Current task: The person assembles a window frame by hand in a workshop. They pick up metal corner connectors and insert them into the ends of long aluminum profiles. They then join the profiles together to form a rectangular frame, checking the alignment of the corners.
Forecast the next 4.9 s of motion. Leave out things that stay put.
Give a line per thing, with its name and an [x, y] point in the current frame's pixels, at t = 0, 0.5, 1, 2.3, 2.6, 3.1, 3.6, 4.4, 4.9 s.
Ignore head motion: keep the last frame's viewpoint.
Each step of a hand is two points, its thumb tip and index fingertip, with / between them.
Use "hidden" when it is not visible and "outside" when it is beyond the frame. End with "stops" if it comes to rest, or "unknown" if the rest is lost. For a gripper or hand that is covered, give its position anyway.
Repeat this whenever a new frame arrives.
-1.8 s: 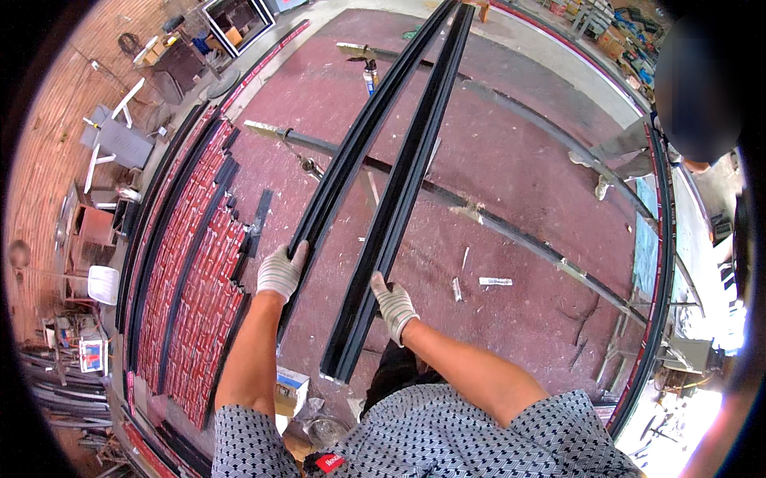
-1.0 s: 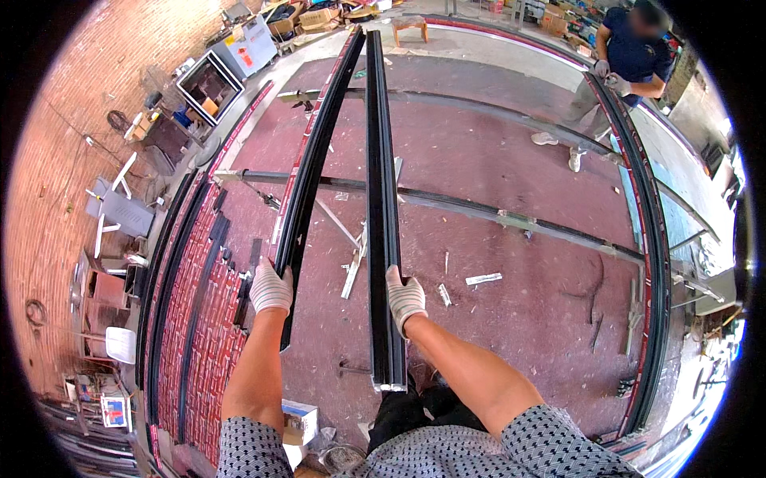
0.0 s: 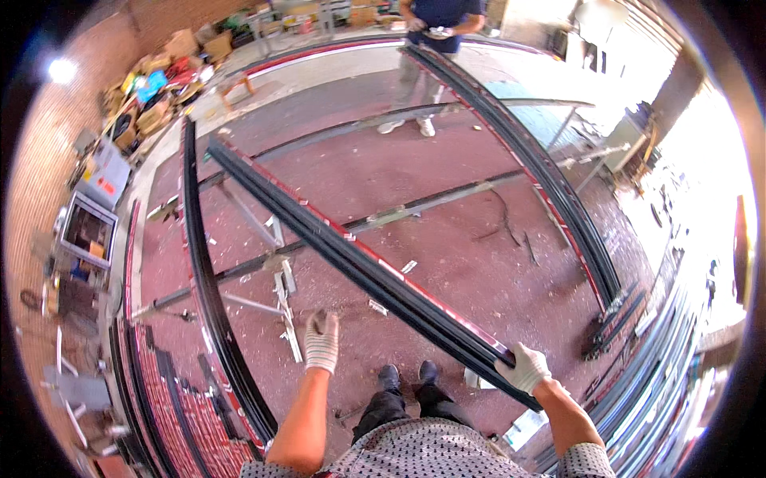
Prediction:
long black aluminum profile: [349, 261] [374, 295] [489, 242] [600, 170] [591, 161] [586, 156] [591, 162] [595, 173] [595, 173]
left hand: [330, 315]/[323, 312] [375, 300]/[407, 303] [521, 291]/[540, 306] [584, 192]/[589, 208] [478, 253]/[472, 266] [396, 281]/[393, 295] [421, 270]/[414, 285] [435, 279]/[430, 292] [451, 311]/[443, 322]
right hand: [497, 364]/[511, 354] [532, 424]/[552, 415] [567, 443]/[583, 438] [637, 267]/[646, 271] [627, 236]/[636, 242] [622, 225]/[630, 231] [621, 222]/[627, 227] [647, 318]/[643, 323] [481, 462]/[472, 465]

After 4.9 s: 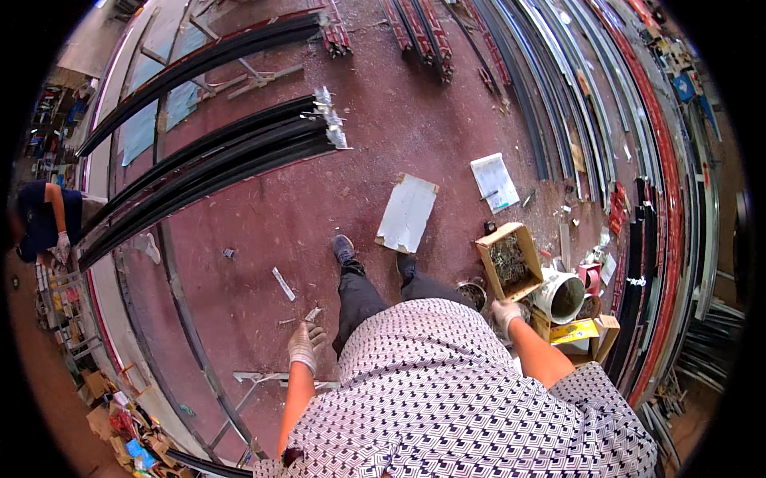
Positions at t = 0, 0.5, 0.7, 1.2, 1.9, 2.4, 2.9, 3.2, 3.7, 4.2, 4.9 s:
left hand: [301, 320]/[313, 324] [292, 303]/[304, 306] [286, 311]/[299, 313] [290, 326]/[301, 328] [293, 333]/[306, 334] [297, 321]/[310, 322] [336, 298]/[348, 299] [352, 307]/[363, 305] [353, 323]/[364, 320] [353, 345]/[365, 342] [369, 337]/[382, 333]
right hand: [494, 301]/[494, 305] [494, 242]/[490, 244] [472, 276]/[469, 280] [449, 245]/[448, 250] [434, 234]/[434, 240] [456, 233]/[460, 237] [491, 205]/[489, 211] [495, 194]/[493, 200] [466, 198]/[466, 203] [435, 203]/[438, 208] [406, 184]/[411, 185]

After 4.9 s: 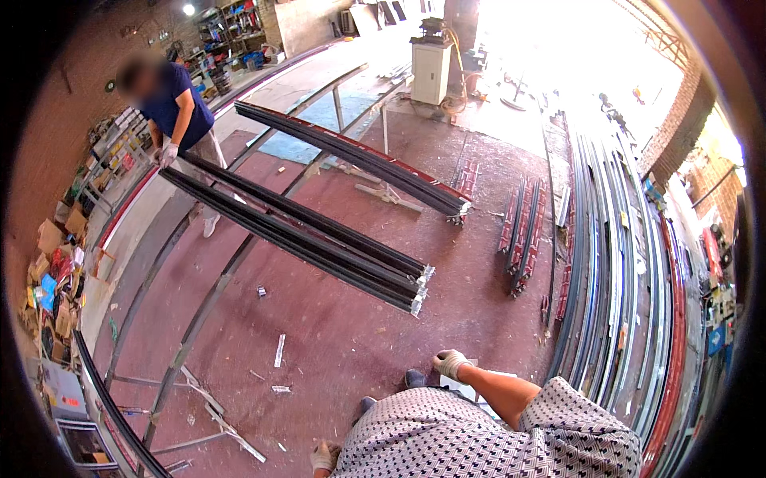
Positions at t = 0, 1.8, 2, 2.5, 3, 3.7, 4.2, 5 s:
left hand: [318, 436]/[330, 442] [313, 435]/[326, 442] [314, 432]/[324, 438] [321, 431]/[317, 431] [323, 409]/[326, 413] [326, 405]/[331, 410] [322, 415]/[328, 420] [316, 435]/[324, 438]
right hand: [434, 358]/[437, 361] [401, 354]/[397, 357] [433, 357]/[428, 358] [462, 376]/[460, 378] [454, 366]/[452, 368] stops

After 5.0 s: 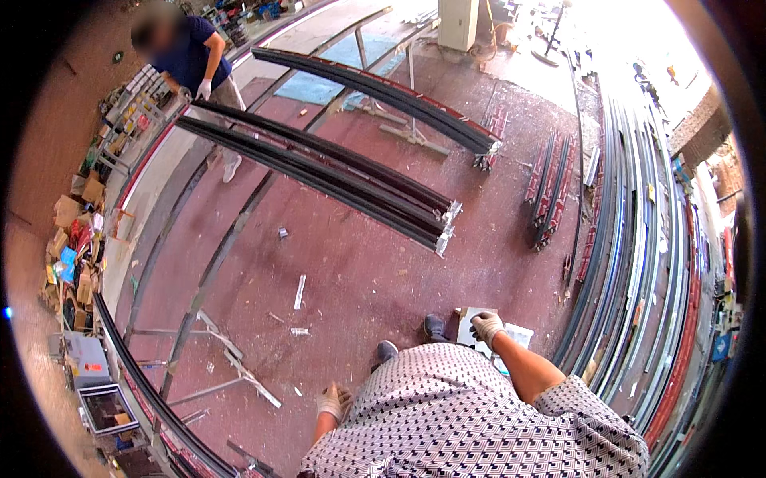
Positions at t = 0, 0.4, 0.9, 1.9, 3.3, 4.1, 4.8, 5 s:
black aluminum profile with corner connectors: [305, 174] [305, 174] [305, 174] [305, 174] [305, 174] [325, 203] [341, 243] [356, 243]
left hand: [330, 380]/[338, 384] [329, 381]/[339, 387] [332, 387]/[341, 392] [332, 383]/[341, 389] [327, 406]/[333, 410] [319, 358]/[325, 363] [327, 240]/[344, 243] [334, 238]/[342, 238]
right hand: [474, 318]/[470, 321] [468, 315]/[466, 318] [454, 305]/[452, 308] [451, 302]/[449, 305] [405, 224]/[398, 231] [477, 279]/[465, 278] [588, 370]/[577, 363] [595, 365]/[585, 355]

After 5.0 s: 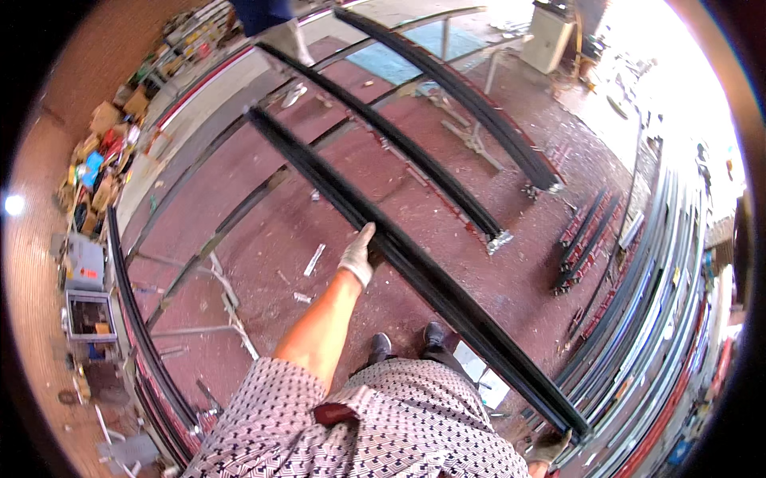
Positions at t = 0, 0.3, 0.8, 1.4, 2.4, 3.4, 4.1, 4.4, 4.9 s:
black aluminum profile with corner connectors: [395, 245] [410, 292] [402, 327] [420, 325] [365, 319] [364, 315] [346, 326] [313, 351] [284, 373]
left hand: [369, 226]/[377, 228] [365, 267]/[369, 262] [293, 338]/[305, 317] [241, 414]/[246, 396] [228, 425]/[238, 407] [224, 418]/[235, 404] [227, 410]/[239, 400] [232, 402]/[242, 392] [240, 395]/[252, 391]
right hand: [570, 430]/[564, 417] [581, 394]/[577, 383] [589, 297]/[582, 288] [582, 215]/[572, 205] [458, 238]/[453, 235] [451, 219]/[452, 221] [453, 224]/[451, 226] [472, 214]/[463, 210] [369, 296]/[363, 288]

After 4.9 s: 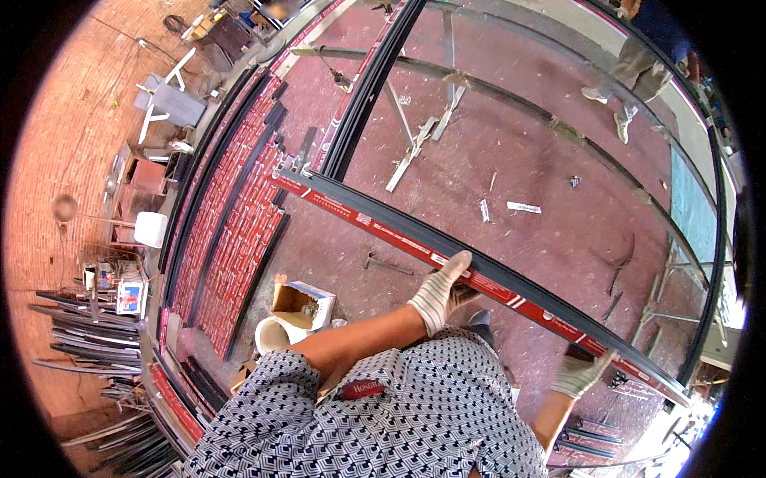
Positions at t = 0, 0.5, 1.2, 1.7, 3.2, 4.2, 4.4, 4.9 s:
long black aluminum profile: [373, 78] [373, 78] [373, 78] [373, 78] [333, 126] [330, 145] stops
black aluminum profile with corner connectors: [485, 275] [475, 269] [424, 233] [408, 240] [393, 278] [390, 277] stops
left hand: [465, 255]/[468, 261] [449, 246]/[459, 254] [384, 211]/[396, 219] [291, 215]/[295, 217] [325, 148]/[321, 145] [325, 148]/[330, 138] stops
right hand: [615, 349]/[607, 331] [571, 322]/[564, 304] [500, 274]/[493, 255] [485, 268]/[487, 257] [472, 305]/[474, 293] stops

